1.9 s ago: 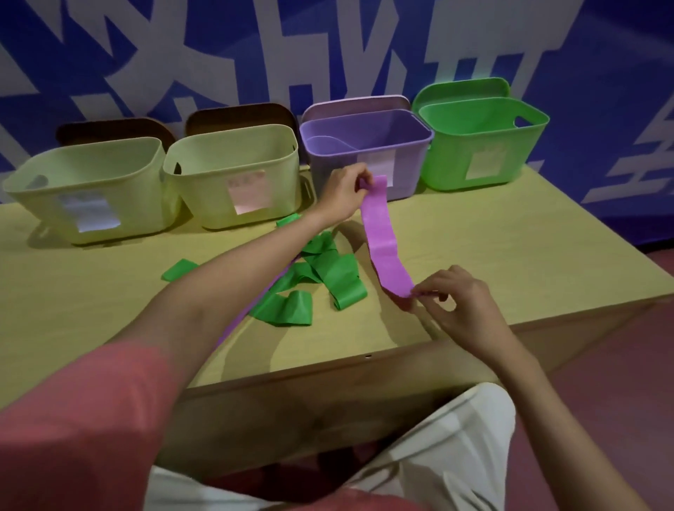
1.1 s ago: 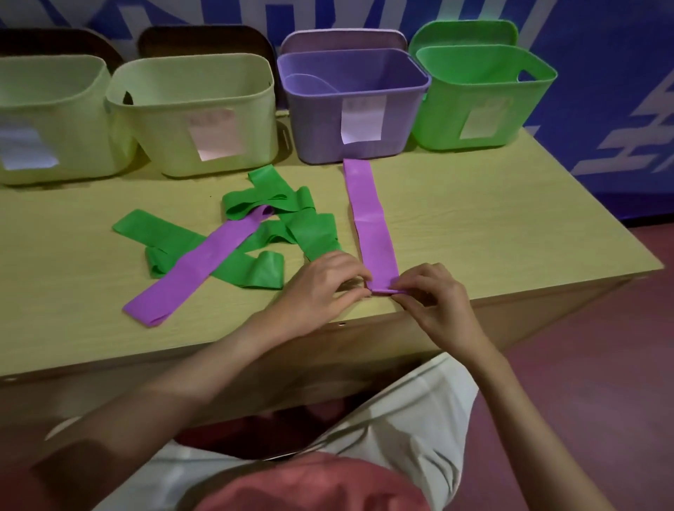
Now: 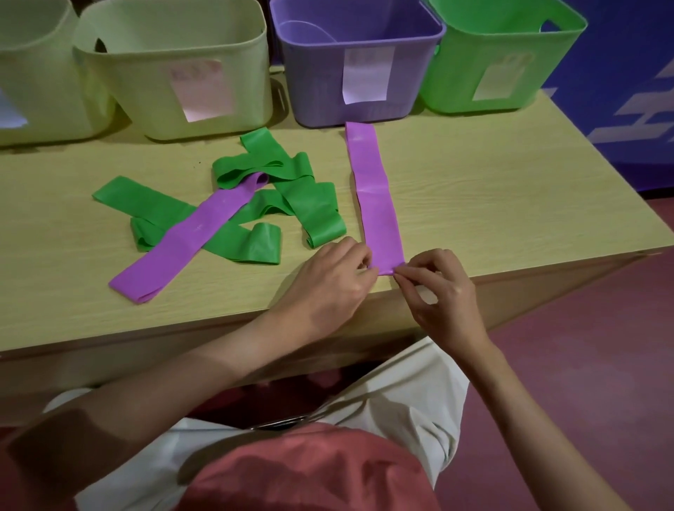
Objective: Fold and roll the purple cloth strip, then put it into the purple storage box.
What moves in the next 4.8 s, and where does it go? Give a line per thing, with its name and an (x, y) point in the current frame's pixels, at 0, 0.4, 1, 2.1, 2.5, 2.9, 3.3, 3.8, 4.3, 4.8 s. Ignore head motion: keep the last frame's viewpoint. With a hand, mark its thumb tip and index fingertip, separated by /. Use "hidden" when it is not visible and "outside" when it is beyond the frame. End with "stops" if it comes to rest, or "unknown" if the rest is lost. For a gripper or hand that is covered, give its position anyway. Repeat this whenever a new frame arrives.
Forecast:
purple cloth strip: (374, 196) (373, 196) (374, 196) (372, 191) (372, 189) (367, 204) (359, 214) (348, 214) (346, 223) (336, 216)
left hand: (361, 273)/(360, 274) (369, 291)/(365, 264) (372, 285)/(363, 247) (371, 263)/(370, 251) (373, 252)/(371, 246) (366, 254)/(369, 254) (348, 234)/(352, 221) (334, 218)/(342, 207) (324, 216)/(335, 196) (312, 207)/(332, 204)
right hand: (403, 270)/(400, 264) (400, 268)/(401, 259) (393, 255)/(398, 257) (378, 241)/(387, 244) (393, 238)/(397, 252) (387, 255)/(385, 246) (376, 227)/(367, 219) (352, 214)/(352, 188) (343, 209)/(350, 198) (332, 206)/(335, 177)

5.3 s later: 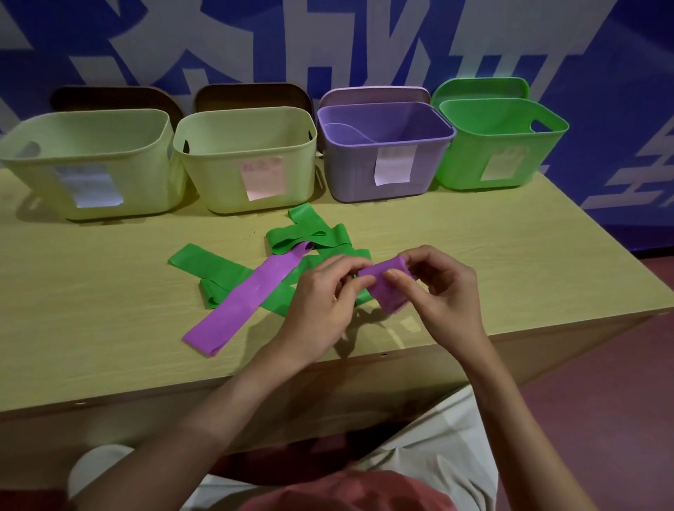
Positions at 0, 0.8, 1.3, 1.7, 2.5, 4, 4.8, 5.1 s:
purple cloth strip: (386, 284) (389, 287) (388, 282) (387, 289) (387, 301) (356, 306) (354, 310) (360, 316)
left hand: (368, 275)/(373, 261) (372, 271)/(371, 273) (366, 259)/(367, 287) (364, 259)/(359, 285) (365, 271)/(357, 308) (337, 283)/(337, 316) (332, 282)/(331, 310) (347, 299)/(351, 302)
right hand: (386, 273)/(391, 264) (388, 270)/(384, 264) (389, 269)/(386, 235) (387, 266)/(377, 257) (384, 281)/(380, 267) (354, 284)/(353, 272) (353, 289)/(352, 276) (361, 294)/(359, 286)

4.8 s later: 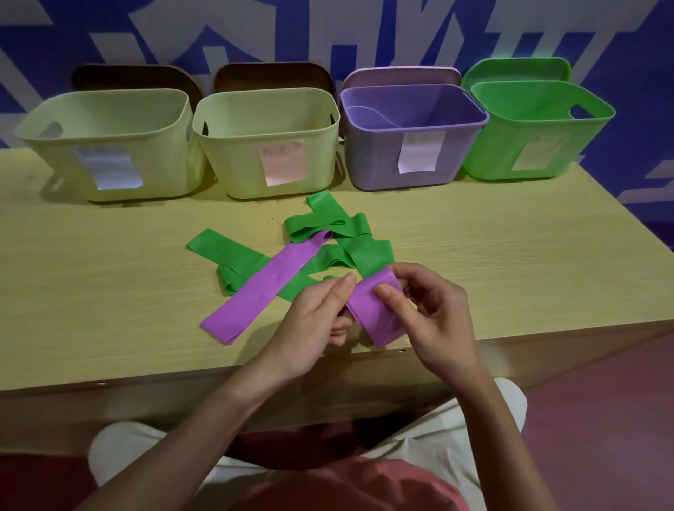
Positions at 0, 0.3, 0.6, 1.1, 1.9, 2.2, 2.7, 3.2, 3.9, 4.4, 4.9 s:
purple cloth strip: (378, 308) (383, 313) (383, 309) (386, 313) (387, 314) (388, 318) (379, 309) (391, 300) (394, 311) (393, 302) (398, 304)
left hand: (356, 277)/(353, 306) (370, 296)/(373, 298) (363, 282)/(366, 303) (364, 283)/(360, 318) (360, 278)/(360, 305) (363, 285)/(357, 319) (361, 291)/(360, 309) (361, 284)/(358, 311) (371, 290)/(365, 313) (362, 291)/(375, 308) (371, 285)/(377, 309)
right hand: (378, 286)/(377, 272) (385, 291)/(383, 282) (388, 296)/(389, 286) (388, 300)/(387, 276) (382, 298)/(382, 262) (382, 303)/(382, 277) (373, 296)/(374, 273) (386, 288)/(387, 291) (382, 295)/(383, 272) (388, 294)/(383, 260) (394, 294)/(388, 272)

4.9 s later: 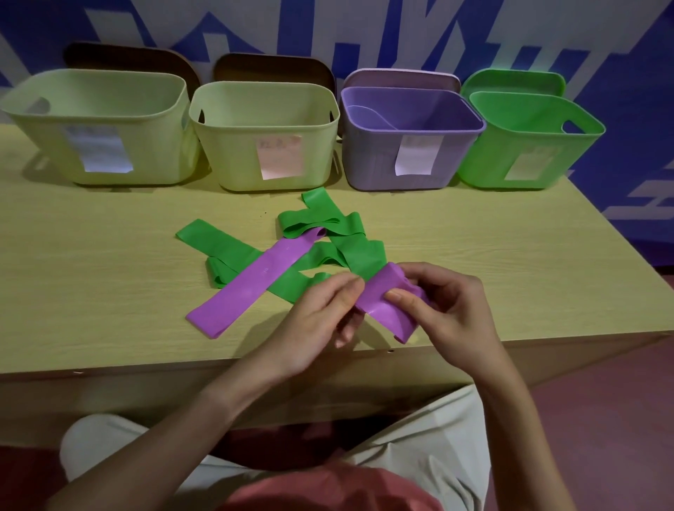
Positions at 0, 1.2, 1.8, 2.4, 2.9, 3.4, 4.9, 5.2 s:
purple cloth strip: (390, 301) (390, 304) (391, 290) (402, 297) (398, 296) (384, 274) (389, 294) (394, 283)
left hand: (364, 281)/(368, 306) (366, 291)/(371, 316) (370, 282)/(367, 286) (371, 296)/(371, 319) (387, 301)/(383, 283) (366, 276)/(375, 275) (376, 286)/(398, 301) (386, 278)/(399, 291)
right hand: (387, 291)/(382, 269) (390, 293)/(384, 269) (387, 296)/(386, 253) (399, 299)/(391, 267) (393, 294)/(394, 277) (398, 279)/(406, 278) (402, 296)/(397, 267) (409, 287)/(402, 258)

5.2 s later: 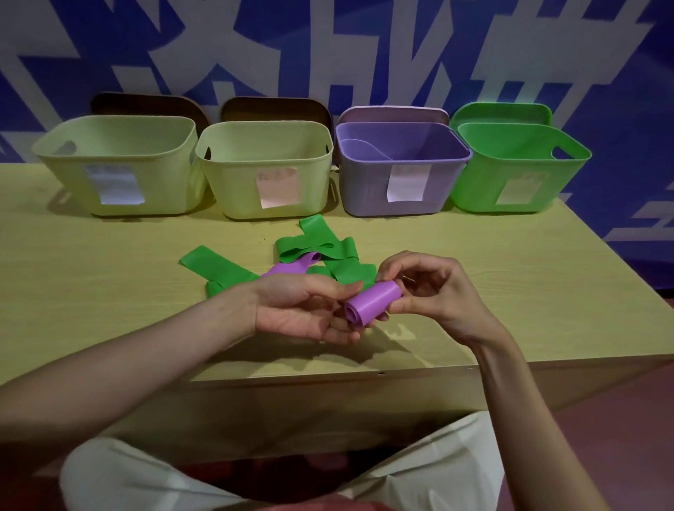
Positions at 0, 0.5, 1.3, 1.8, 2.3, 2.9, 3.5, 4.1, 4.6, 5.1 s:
purple cloth strip: (373, 302) (399, 206) (398, 173) (401, 181) (401, 178) hidden hidden hidden hidden hidden
purple cloth strip: (278, 274) (278, 274) (278, 274) (278, 274) (278, 274) (278, 274) (278, 274) (246, 294) (265, 189) (230, 176)
left hand: (363, 297)/(380, 311) (397, 203)/(403, 212) (391, 172)/(397, 170) (398, 180)/(402, 180) (410, 174)/(396, 176) (388, 124)/(387, 125) (230, 311)/(234, 303) (211, 328)/(214, 325) (236, 137)/(238, 131) (148, 64)/(156, 64)
right hand: (387, 306)/(381, 280) (420, 192)/(407, 183) (439, 148)/(437, 145) (439, 149)/(435, 147) (437, 150)/(433, 147) (416, 150)/(425, 132) (296, 294)/(293, 272) (282, 305)/(274, 280) (271, 260)/(278, 224) (279, 248)/(273, 240)

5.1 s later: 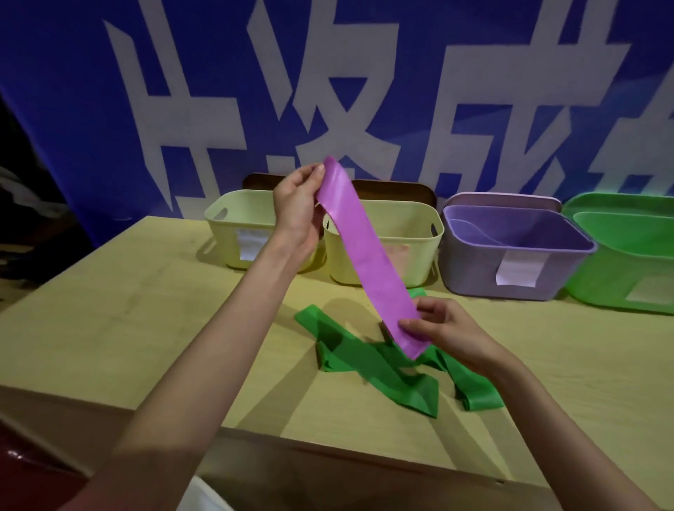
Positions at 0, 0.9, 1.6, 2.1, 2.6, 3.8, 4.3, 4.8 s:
purple cloth strip: (370, 258) (519, 339) (522, 363) (527, 367) stops
left hand: (323, 171)/(327, 170) (508, 273)/(528, 284) (528, 408)/(536, 398) (547, 444)/(545, 433) (538, 458)/(533, 452) (528, 468)/(519, 436) (530, 470)/(519, 425) (527, 457)/(517, 415)
right hand: (399, 325)/(392, 316) (548, 393)/(544, 391) (558, 412)/(569, 423) (590, 427)/(583, 419) (563, 466)/(554, 459) (555, 465)/(547, 445) (548, 446)/(555, 450) (551, 446)/(551, 439)

